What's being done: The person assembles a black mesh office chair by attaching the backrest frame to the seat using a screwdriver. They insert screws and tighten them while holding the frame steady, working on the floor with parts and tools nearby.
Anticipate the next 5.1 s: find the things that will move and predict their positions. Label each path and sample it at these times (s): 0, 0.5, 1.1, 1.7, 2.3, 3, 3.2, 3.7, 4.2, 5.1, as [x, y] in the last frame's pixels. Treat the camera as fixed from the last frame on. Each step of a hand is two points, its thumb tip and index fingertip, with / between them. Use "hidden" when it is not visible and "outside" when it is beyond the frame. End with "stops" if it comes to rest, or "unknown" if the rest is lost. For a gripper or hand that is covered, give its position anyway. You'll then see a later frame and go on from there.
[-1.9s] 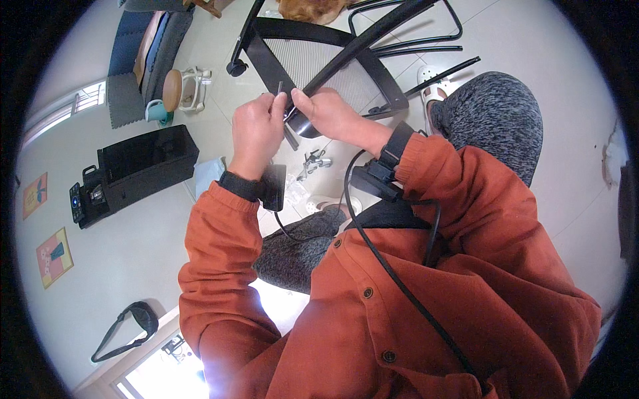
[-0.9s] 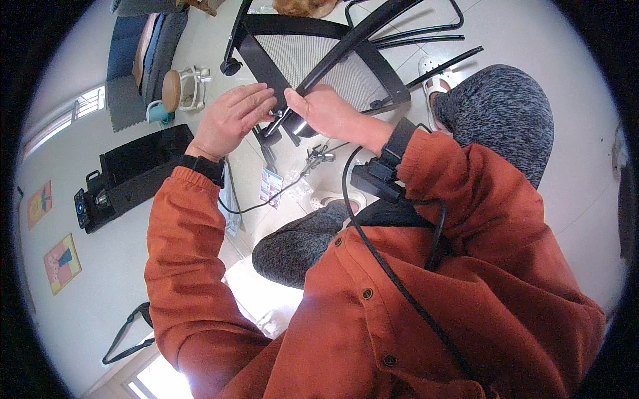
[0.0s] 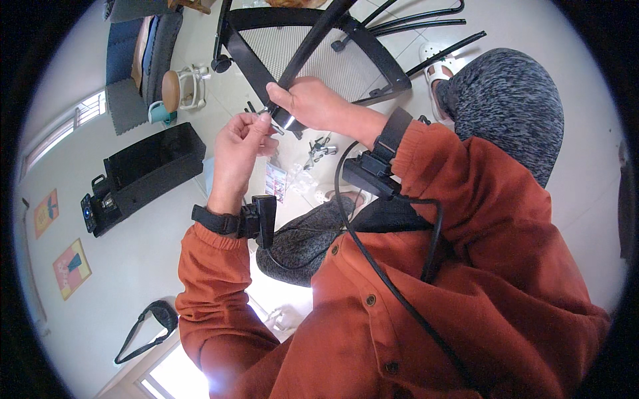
silver hex key: [274, 126] [268, 130] [268, 136] [266, 135] [265, 137] [267, 139] [267, 138] [266, 138] [269, 139] [270, 135]
curved black armrest tube: [316, 36] [309, 42] [362, 56] [356, 164] [356, 173] [355, 169] [356, 167] [357, 165] [359, 154] [375, 111]
right hand: [269, 90]/[284, 105] [277, 108]/[290, 111] [292, 110]/[290, 117] [290, 109]/[284, 108] [291, 110]/[278, 106] [286, 104]/[280, 104] [287, 108]/[278, 106] [292, 111]/[282, 109] [294, 113]/[278, 113] [283, 134]/[284, 122]

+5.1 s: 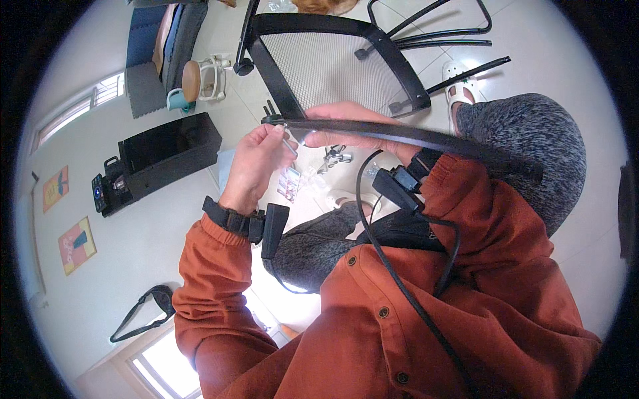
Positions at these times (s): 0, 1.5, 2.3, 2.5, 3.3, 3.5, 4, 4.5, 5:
silver hex key: [289, 146] [280, 133] [275, 135] [274, 132] [279, 129] [280, 128] [283, 126] [277, 123] [277, 128]
curved black armrest tube: [394, 133] [373, 46] [379, 46] [378, 45] [372, 43] stops
left hand: [278, 126]/[285, 135] [287, 142]/[287, 137] [263, 130]/[275, 139] [267, 126]/[276, 136] [282, 131]/[288, 116] [286, 146]/[292, 126] [289, 129]/[291, 135] [270, 130]/[270, 117] [268, 117]/[271, 120]
right hand: [302, 148]/[304, 134] [295, 104]/[306, 118] [297, 104]/[307, 121] [297, 105]/[308, 122] [299, 101]/[306, 118] stops

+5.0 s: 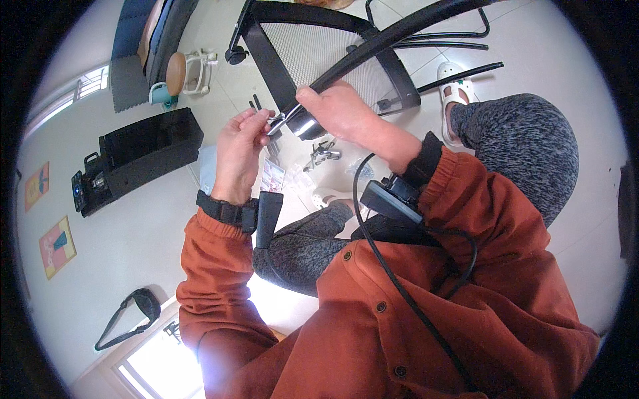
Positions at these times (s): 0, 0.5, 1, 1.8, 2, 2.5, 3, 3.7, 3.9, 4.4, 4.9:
silver hex key: [274, 120] [280, 118] [279, 119] [269, 113] [268, 118] [262, 102] [274, 91] [270, 98] [272, 96] [271, 93] [279, 95]
curved black armrest tube: [379, 42] [382, 41] [381, 41] [390, 39] [389, 40] [387, 39] [377, 41] [355, 37] [357, 38] [380, 27] [380, 24]
left hand: [264, 108]/[266, 111] [282, 131]/[294, 117] [292, 129]/[277, 110] [263, 112]/[260, 101] [260, 117]/[270, 131] [277, 107]/[277, 116] [283, 110]/[280, 103] [292, 120]/[274, 89] [290, 116]/[274, 87] [285, 108]/[275, 86] [294, 110]/[280, 80]
right hand: [299, 92]/[304, 108] [304, 97]/[304, 99] [305, 101]/[305, 99] [307, 93]/[307, 99] [305, 96]/[305, 98] [307, 93]/[306, 101] [306, 92]/[306, 97] [299, 84]/[303, 102] [301, 82]/[303, 98] [301, 83]/[304, 98] [303, 79]/[303, 92]

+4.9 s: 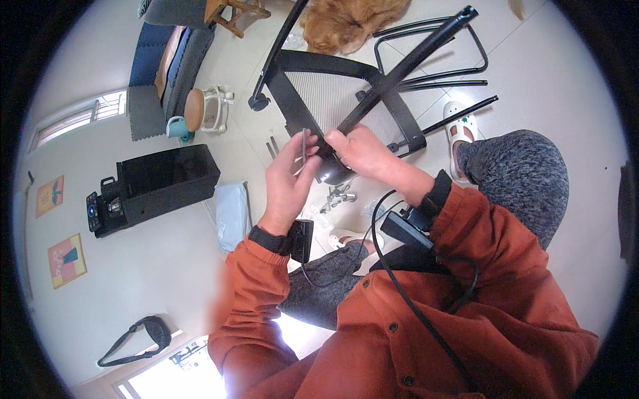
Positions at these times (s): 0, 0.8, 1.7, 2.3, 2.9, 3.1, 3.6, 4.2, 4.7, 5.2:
silver hex key: [305, 146] [309, 162] [314, 147] [313, 146] [312, 144] [313, 143] [309, 147] [306, 140] stops
curved black armrest tube: [391, 79] [324, 65] [371, 80] [372, 81] [377, 75] [380, 74] [384, 82] [387, 75] [386, 76] [373, 74]
black mesh chair backrest: [340, 108] [341, 115] [335, 121] [328, 122] [330, 115] stops
left hand: [318, 160]/[305, 132] [324, 159]/[309, 131] [330, 164]/[327, 145] [330, 161]/[327, 145] [331, 160]/[327, 143] [333, 160]/[327, 143] [330, 160]/[317, 142] [317, 155]/[310, 134] [318, 153]/[313, 131] [314, 149]/[308, 131]
right hand: [327, 133]/[326, 143] [335, 175]/[328, 165] [342, 186]/[341, 181] [324, 174]/[324, 169] [326, 118]/[343, 149] [329, 123]/[344, 146] [329, 130]/[342, 149] [326, 131]/[341, 147] [327, 130]/[342, 147] [324, 131]/[336, 147]

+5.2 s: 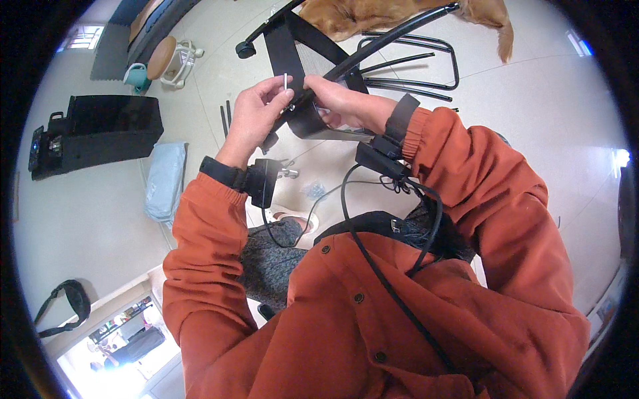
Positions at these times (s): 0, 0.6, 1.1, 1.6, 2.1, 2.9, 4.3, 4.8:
silver hex key: [286, 85] [288, 88] [286, 88] [291, 87] [284, 91] [285, 84] [256, 93] [255, 95]
curved black armrest tube: [369, 49] [380, 44] [378, 44] [376, 37] [363, 35] [380, 64] [320, 48] [294, 46]
black mesh chair backrest: [316, 69] [322, 63] [320, 66] [319, 65] [316, 66] [328, 74] [336, 85] [330, 87]
left hand: [292, 97]/[289, 81] [294, 103]/[286, 88] [291, 102]/[289, 97] [291, 99]/[290, 95] [289, 109]/[288, 100] [284, 97]/[292, 96] [266, 119]/[262, 105] [269, 121]/[263, 108]
right hand: [305, 84]/[310, 103] [306, 84]/[307, 103] [305, 79]/[305, 106] [306, 79]/[305, 100] [297, 91]/[305, 105] [317, 97]/[310, 102] [292, 129]/[282, 113] [287, 116]/[274, 113]

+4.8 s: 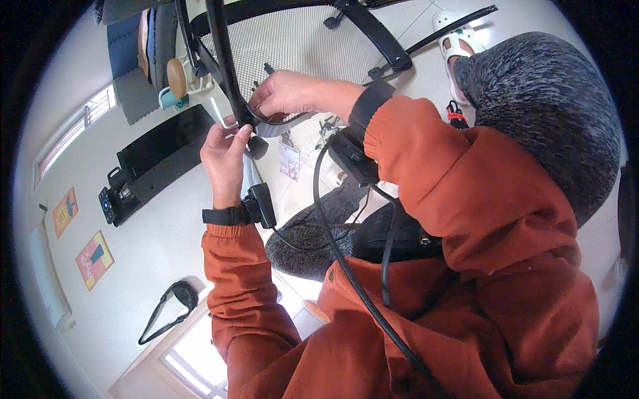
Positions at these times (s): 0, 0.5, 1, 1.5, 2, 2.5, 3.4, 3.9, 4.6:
silver hex key: [220, 114] [213, 121] [216, 123] [215, 124] [212, 128] stops
curved black armrest tube: [222, 45] [199, 42] [188, 37] [184, 32] [177, 37] [178, 39] [182, 33] stops
small flat metal wrench: hidden hidden hidden [256, 116] [266, 92] [269, 99] hidden hidden hidden
left hand: [248, 128]/[238, 118] [244, 131]/[234, 124] [241, 134]/[236, 127] [236, 134]/[232, 126] [231, 139]/[228, 131] [236, 139]/[230, 132] stops
right hand: [260, 115]/[251, 115] [251, 119]/[246, 121] [255, 124]/[249, 122] [261, 107]/[255, 116] [269, 106]/[266, 89] [264, 107]/[269, 111] [252, 111]/[258, 118] [250, 110]/[256, 119] [247, 102]/[253, 101]

